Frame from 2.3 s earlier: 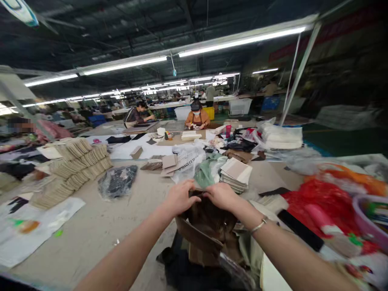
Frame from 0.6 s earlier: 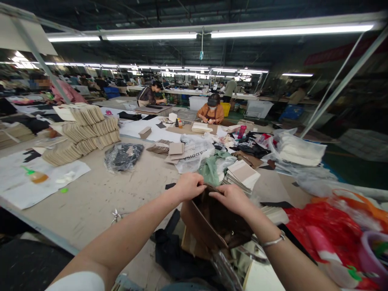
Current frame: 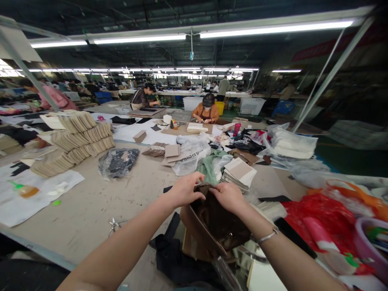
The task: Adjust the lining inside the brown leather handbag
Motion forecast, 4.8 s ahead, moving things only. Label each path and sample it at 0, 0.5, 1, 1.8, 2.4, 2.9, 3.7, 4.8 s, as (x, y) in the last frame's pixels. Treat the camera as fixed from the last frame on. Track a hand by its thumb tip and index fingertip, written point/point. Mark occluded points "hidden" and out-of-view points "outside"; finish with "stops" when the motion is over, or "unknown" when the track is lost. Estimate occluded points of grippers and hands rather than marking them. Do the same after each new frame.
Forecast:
left hand: (204, 200)/(205, 181) (191, 195)/(199, 177) (205, 186)/(206, 182) (205, 185)/(205, 185) (193, 189)/(195, 179) (200, 184)/(202, 181) stops
right hand: (211, 188)/(216, 195) (211, 190)/(216, 197) (212, 188)/(216, 194) (207, 196)/(208, 190) (209, 185)/(212, 190) stops

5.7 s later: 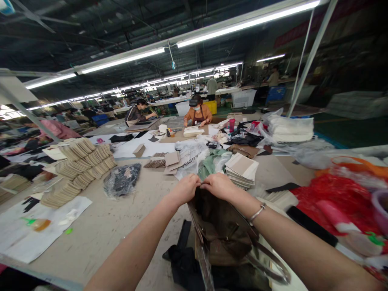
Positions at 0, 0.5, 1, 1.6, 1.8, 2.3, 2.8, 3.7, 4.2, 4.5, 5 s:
left hand: (198, 184)/(199, 186) (198, 187)/(198, 184) (198, 185)/(199, 185) (197, 189)/(197, 182) (196, 187)/(197, 184) (194, 186)/(196, 186) (196, 185)/(197, 184) (196, 191)/(198, 193) (200, 188)/(203, 186) (199, 189)/(201, 190) (200, 196)/(201, 199)
right hand: (202, 186)/(206, 188) (203, 184)/(207, 187) (204, 184)/(208, 187) (206, 185)/(207, 184) (208, 186)/(209, 185) (205, 187)/(206, 185) (205, 186)/(206, 185) (208, 187)/(208, 183) (209, 187)/(205, 187) (208, 187)/(206, 189) (208, 195)/(207, 196)

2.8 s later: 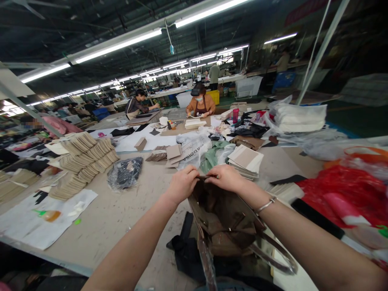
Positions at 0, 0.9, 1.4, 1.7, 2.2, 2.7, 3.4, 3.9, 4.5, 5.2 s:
left hand: (198, 179)/(199, 178) (198, 185)/(199, 187) (202, 182)/(205, 180) (201, 183)/(202, 184) (201, 190)/(203, 193) (202, 181)/(203, 183) (200, 182)/(202, 184) (199, 183)/(202, 184) (199, 178)/(200, 180) (202, 177)/(205, 174)
right hand: (206, 180)/(208, 178) (210, 181)/(210, 177) (211, 181)/(207, 181) (210, 181)/(207, 183) (210, 189)/(209, 190) (213, 186)/(208, 173) (210, 183)/(204, 181) (208, 180)/(204, 181) (208, 177)/(207, 179) (208, 176)/(208, 177)

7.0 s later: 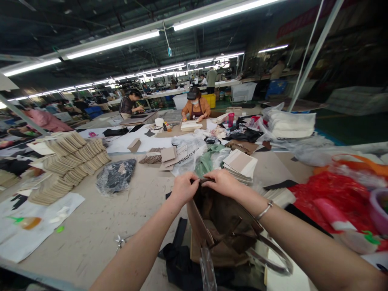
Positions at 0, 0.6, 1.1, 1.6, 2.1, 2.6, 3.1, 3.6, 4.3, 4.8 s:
brown leather handbag: (221, 225) (220, 225) (220, 226) (219, 226) (219, 226) (221, 226) (217, 229) (219, 228) (216, 229) (216, 231)
left hand: (197, 181)/(198, 182) (197, 182)/(198, 183) (196, 183)/(197, 183) (196, 187)/(195, 179) (192, 183)/(194, 180) (193, 182)/(194, 181) (195, 189)/(196, 180) (190, 182)/(193, 183) (184, 184)/(183, 187) (187, 185)/(187, 181)
right hand: (204, 184)/(203, 178) (204, 181)/(206, 184) (201, 182)/(204, 185) (201, 182)/(204, 185) (200, 183)/(205, 185) (202, 191)/(198, 176) (196, 182)/(199, 183) (196, 181)/(200, 183) (194, 183)/(197, 184) (192, 183)/(196, 185)

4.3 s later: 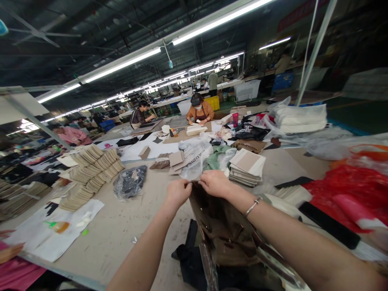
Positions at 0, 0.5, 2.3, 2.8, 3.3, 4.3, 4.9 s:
brown leather handbag: (224, 226) (223, 227) (203, 192) (220, 197) (214, 233) (218, 233) (219, 228)
left hand: (191, 184)/(190, 188) (194, 185)/(194, 182) (156, 179)/(159, 175) (184, 191)/(192, 188) unknown

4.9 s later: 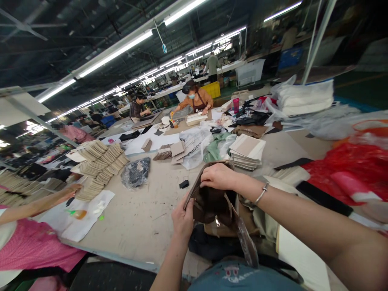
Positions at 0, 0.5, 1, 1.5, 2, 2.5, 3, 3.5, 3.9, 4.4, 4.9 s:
left hand: (191, 200)/(191, 192) (192, 200)/(192, 192) (197, 198)/(196, 193) (194, 195)/(196, 196) (194, 195)/(195, 198) (194, 196)/(195, 198) (201, 191)/(194, 178) (199, 177)/(195, 183) (199, 177)/(196, 184) (202, 180)/(197, 170) (204, 168)/(204, 171)
right hand: (202, 185)/(203, 184) (199, 181)/(203, 180) (199, 181)/(203, 180) (200, 182)/(203, 179) (208, 177)/(207, 176) (205, 174)/(202, 171) (204, 173)/(205, 172) (210, 176)/(201, 161) (208, 165)/(208, 163) (207, 165)/(208, 164) (210, 166)/(207, 159)

